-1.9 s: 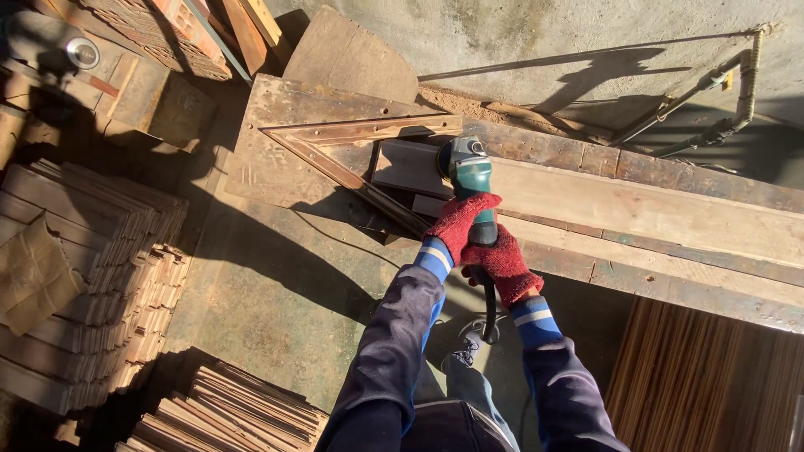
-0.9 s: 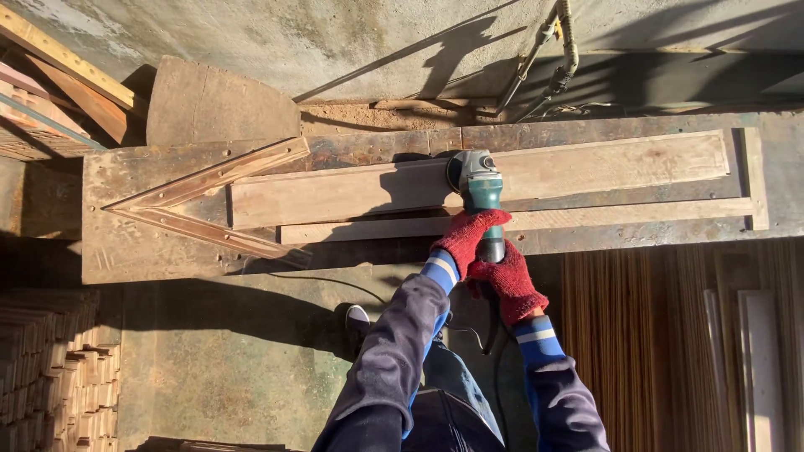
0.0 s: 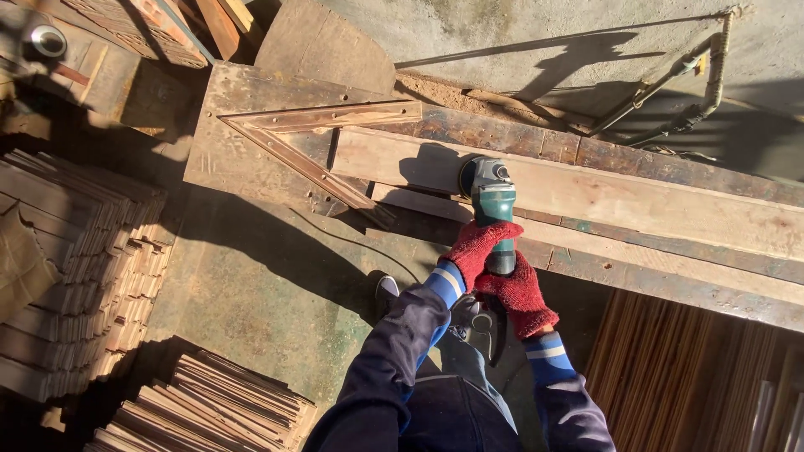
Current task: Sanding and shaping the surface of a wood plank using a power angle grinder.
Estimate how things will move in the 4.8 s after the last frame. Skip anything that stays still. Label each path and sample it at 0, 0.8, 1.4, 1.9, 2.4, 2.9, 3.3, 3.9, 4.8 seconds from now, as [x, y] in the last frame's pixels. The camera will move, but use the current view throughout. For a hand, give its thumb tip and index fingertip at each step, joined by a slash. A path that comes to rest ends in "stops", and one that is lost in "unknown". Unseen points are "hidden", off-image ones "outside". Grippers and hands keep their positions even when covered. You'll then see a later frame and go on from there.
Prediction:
teal angle grinder: [492, 206] [359, 177] [475, 183] [526, 196] [405, 171] [393, 169] [540, 201] [537, 206] [353, 174]
left hand: [527, 227]/[511, 227] [382, 190]/[377, 198] [505, 200]/[493, 202] [558, 216]/[539, 217] [428, 181]/[423, 186] [420, 180]/[412, 187] [567, 224]/[549, 222] [572, 226]/[551, 227] [375, 180]/[373, 188]
right hand: [465, 284]/[487, 266] [344, 262]/[376, 234] [445, 256]/[470, 240] [483, 266]/[509, 253] [393, 248]/[415, 227] [376, 247]/[403, 223] [495, 269]/[519, 257] [502, 274]/[525, 259] [342, 253]/[370, 226]

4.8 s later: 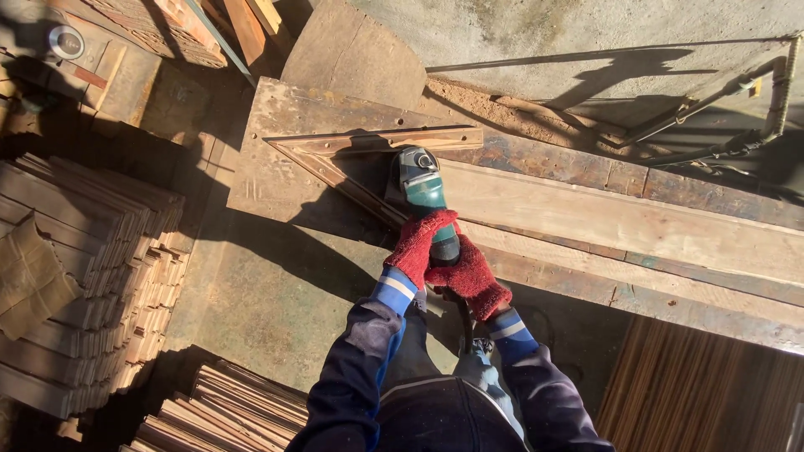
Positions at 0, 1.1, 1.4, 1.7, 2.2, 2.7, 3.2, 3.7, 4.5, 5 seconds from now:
teal angle grinder: [426, 198] [561, 219] [500, 206] [448, 193] [473, 199] [644, 245] [589, 229] [468, 201] [559, 223] [652, 238]
left hand: [459, 210]/[446, 213] [604, 246]/[576, 241] [534, 228]/[519, 228] [480, 216]/[468, 215] [510, 218]/[488, 226] [683, 274]/[650, 266] [629, 255]/[605, 250] [515, 224]/[492, 230] [600, 251]/[569, 244] [699, 267]/[662, 259]
right hand: [412, 281]/[436, 250] [522, 300]/[545, 280] [476, 285]/[496, 262] [430, 279]/[453, 252] [450, 280]/[473, 257] [597, 310]/[617, 299] [555, 301]/[571, 286] [446, 285]/[465, 260] [526, 297]/[545, 277] [612, 310]/[627, 294]

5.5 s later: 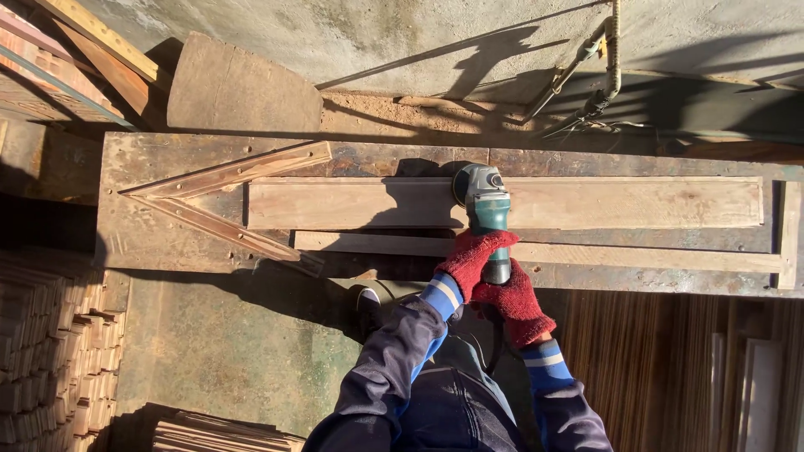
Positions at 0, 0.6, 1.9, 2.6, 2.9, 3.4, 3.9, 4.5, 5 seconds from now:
teal angle grinder: [490, 215] [468, 215] [364, 209] [286, 205] [364, 201] [539, 222] [485, 235] [375, 242] [310, 237]
left hand: [519, 236]/[504, 233] [496, 235]/[487, 233] [380, 228]/[378, 233] [315, 204]/[321, 210] [391, 210]/[388, 218] [574, 241]/[553, 237] [518, 259]/[501, 254] [401, 265]/[396, 256] [328, 258]/[328, 256]
right hand: [459, 295]/[481, 275] [446, 291]/[468, 272] [373, 289]/[392, 255] [305, 285]/[321, 245] [373, 279]/[392, 245] [507, 301]/[528, 282] [455, 318]/[482, 298] [352, 325]/[381, 301] [313, 323]/[337, 290]

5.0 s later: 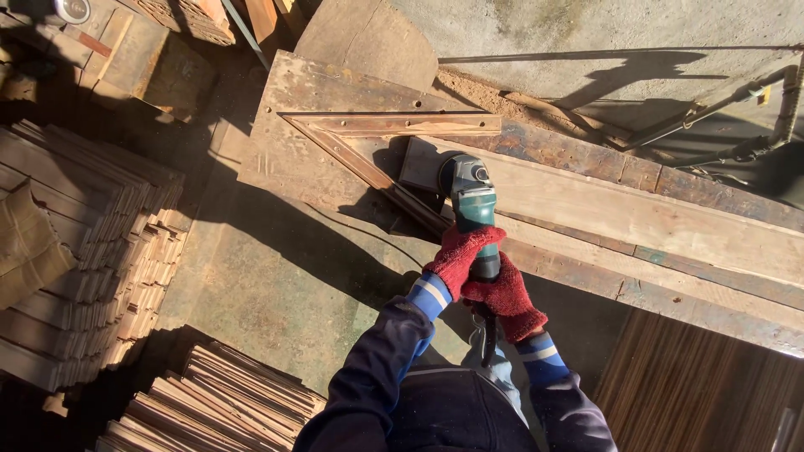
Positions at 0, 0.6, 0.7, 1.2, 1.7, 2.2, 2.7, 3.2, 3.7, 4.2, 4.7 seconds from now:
teal angle grinder: [475, 208] [457, 180] [462, 176] [437, 177] [450, 181] [432, 189] [490, 194] [569, 211] [659, 238] [631, 225] [711, 246]
left hand: [513, 235]/[486, 232] [500, 197]/[475, 195] [501, 186]/[474, 189] [484, 188]/[462, 194] [491, 189]/[469, 196] [478, 202]/[461, 211] [530, 213]/[507, 214] [612, 240]/[582, 233] [703, 271]/[673, 260] [685, 253]/[646, 246] [751, 279]/[717, 269]
right hand: [449, 294]/[474, 269] [439, 268]/[463, 236] [443, 266]/[467, 234] [437, 261]/[455, 228] [439, 261]/[460, 233] [425, 276]/[446, 241] [464, 275]/[486, 249] [529, 287]/[548, 263] [608, 306]/[623, 292] [591, 297]/[604, 273] [664, 313]/[678, 301]

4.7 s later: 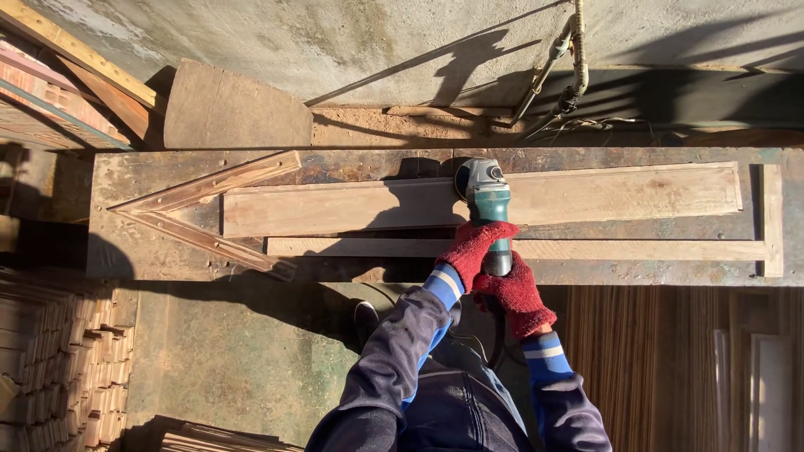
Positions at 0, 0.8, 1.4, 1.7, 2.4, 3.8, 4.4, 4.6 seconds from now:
teal angle grinder: [489, 208] [547, 216] [445, 215] [383, 216] [256, 226] [415, 214] [546, 237] [536, 240]
left hand: [519, 230]/[506, 227] [581, 242]/[558, 235] [474, 233]/[463, 230] [410, 233]/[406, 230] [261, 241]/[271, 239] [440, 234]/[429, 230] [571, 267]/[554, 256] [562, 268]/[544, 258]
right hand: [468, 283]/[488, 266] [506, 288]/[525, 276] [419, 286]/[440, 270] [359, 297]/[386, 275] [267, 303]/[292, 272] [394, 285]/[419, 262] [503, 298]/[524, 289] [496, 303]/[517, 293]

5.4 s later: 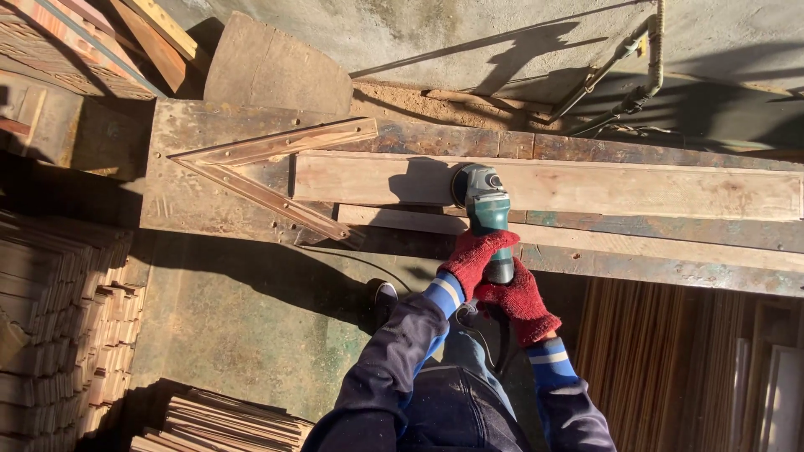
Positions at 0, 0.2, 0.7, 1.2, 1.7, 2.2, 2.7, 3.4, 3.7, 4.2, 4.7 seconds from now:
teal angle grinder: [489, 215] [459, 213] [385, 211] [327, 200] [419, 203] [479, 217] [447, 217] [628, 236] [635, 228] [504, 198] [396, 191]
left hand: [521, 236]/[506, 234] [488, 236]/[476, 232] [405, 229]/[396, 233] [353, 204]/[347, 213] [436, 226]/[439, 225] [515, 239]/[495, 235] [488, 234]/[462, 238] [665, 267]/[632, 257] [670, 256]/[639, 249] [538, 218]/[520, 216] [409, 204]/[411, 210]
right hand: [469, 290]/[489, 273] [443, 293]/[464, 273] [390, 286]/[409, 262] [326, 279]/[349, 243] [406, 284]/[429, 258] [449, 297]/[474, 275] [436, 295]/[456, 266] [589, 300]/[607, 293] [592, 291]/[611, 281] [483, 281]/[503, 256] [396, 273]/[416, 245]

